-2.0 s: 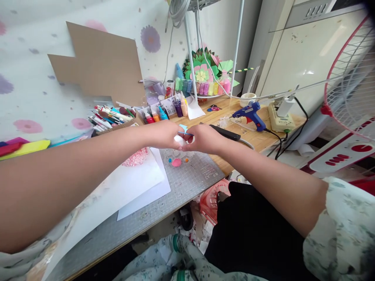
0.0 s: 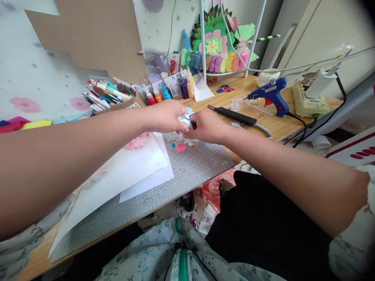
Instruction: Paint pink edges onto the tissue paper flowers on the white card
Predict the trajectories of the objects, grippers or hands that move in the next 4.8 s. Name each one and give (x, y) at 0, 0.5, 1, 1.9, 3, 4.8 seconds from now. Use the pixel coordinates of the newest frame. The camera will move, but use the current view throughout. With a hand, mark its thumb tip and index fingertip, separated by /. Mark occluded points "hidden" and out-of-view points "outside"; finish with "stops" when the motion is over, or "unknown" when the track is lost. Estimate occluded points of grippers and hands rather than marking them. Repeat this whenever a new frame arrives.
small white paint bottle: (184, 122) (177, 123) (176, 122) (122, 180) (162, 232) (197, 94)
thin blue paintbrush: (189, 119) (184, 121) (182, 118) hidden (243, 242) hidden
translucent nozzle cap: (236, 125) (236, 125) (236, 125) hidden (194, 226) (198, 82)
left hand: (185, 131)/(183, 129) (182, 133)/(178, 129) (182, 132)/(179, 127) (104, 195)/(125, 166) (159, 234)/(181, 209) (203, 201)/(211, 200)
right hand: (183, 137)/(189, 132) (179, 138)/(188, 133) (177, 136)/(186, 132) (204, 122)/(206, 115) (174, 272)/(182, 219) (205, 89)/(208, 83)

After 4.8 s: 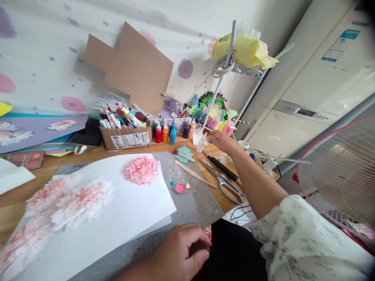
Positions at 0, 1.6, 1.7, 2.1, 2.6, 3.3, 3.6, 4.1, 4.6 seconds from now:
clear plastic paint palette: (180, 183) (198, 244) (196, 239) (188, 234) (189, 237) (187, 234) (188, 236) (184, 233) (189, 235)
flat wooden spatula: (191, 173) (191, 173) (191, 173) (191, 173) (191, 173) (191, 173) (191, 173) (187, 177) outside
left hand: (205, 256)/(211, 254) (202, 245)/(204, 237) (194, 244)/(200, 238) (180, 245)/(194, 242) (184, 246)/(197, 244) (180, 247)/(193, 240) (179, 248)/(193, 241) (177, 247)/(191, 240) (185, 253)/(196, 242)
right hand: (207, 141)/(209, 137) (195, 209)/(193, 202) (192, 199)/(191, 191) (192, 175)/(194, 170) (198, 174)/(199, 169) (195, 180)/(196, 172) (196, 178)/(198, 170) (186, 175)/(188, 169) (296, 251)/(297, 239)

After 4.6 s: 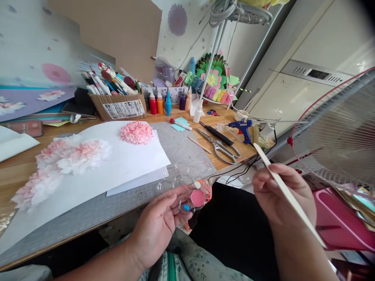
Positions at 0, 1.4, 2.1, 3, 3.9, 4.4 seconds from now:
flat wooden spatula: (287, 194) (233, 175) (231, 275) (231, 220) (243, 156) (209, 144)
left hand: (178, 194)/(187, 187) (182, 190)/(186, 186) (182, 192)/(197, 188) (174, 193)/(186, 191) stops
right hand: (268, 180)/(270, 171) (227, 175)/(225, 183) (234, 263)/(216, 244) (230, 210)/(230, 224) (233, 160)/(233, 149) (208, 152)/(206, 143)

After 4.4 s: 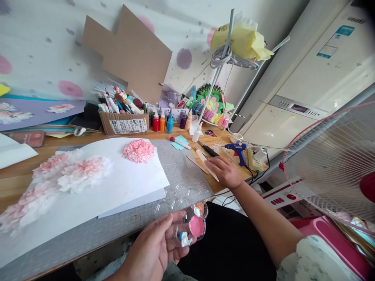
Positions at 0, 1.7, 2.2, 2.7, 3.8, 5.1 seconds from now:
thin blue paintbrush: hidden hidden hidden hidden (254, 213) (231, 213)
clear plastic paint palette: (182, 215) (180, 219) hidden hidden (176, 224) (175, 225)
right hand: (206, 172)/(204, 163) (210, 148)/(213, 143) (215, 153)/(217, 150) unknown

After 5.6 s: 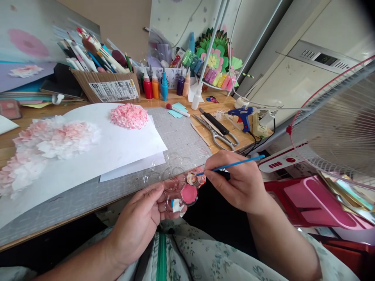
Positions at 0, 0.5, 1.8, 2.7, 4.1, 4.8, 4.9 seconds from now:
thin blue paintbrush: (230, 165) (228, 161) (233, 153) (233, 154) (231, 153) (231, 152) (230, 157)
clear plastic paint palette: (173, 183) (174, 183) (183, 172) (179, 176) stops
left hand: (173, 185)/(180, 182) (173, 186)/(179, 183) (183, 175)/(185, 173) (177, 177)/(184, 176) (176, 178)/(184, 177) (179, 179)/(184, 177) (179, 180)/(184, 177)
right hand: (208, 173)/(207, 176) (208, 170)/(208, 174) (217, 159)/(219, 165) (214, 161)/(215, 165) (212, 161)/(215, 168) stops

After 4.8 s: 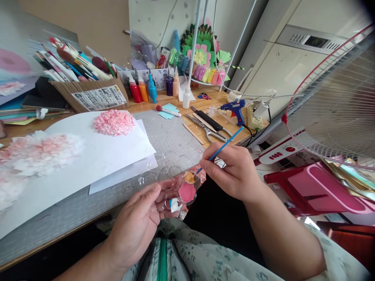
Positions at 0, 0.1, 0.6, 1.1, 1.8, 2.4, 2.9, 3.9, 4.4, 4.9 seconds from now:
thin blue paintbrush: (219, 151) (217, 155) (218, 157) (219, 157) (221, 161) (223, 153) (222, 152) (219, 156) (221, 153) (222, 154)

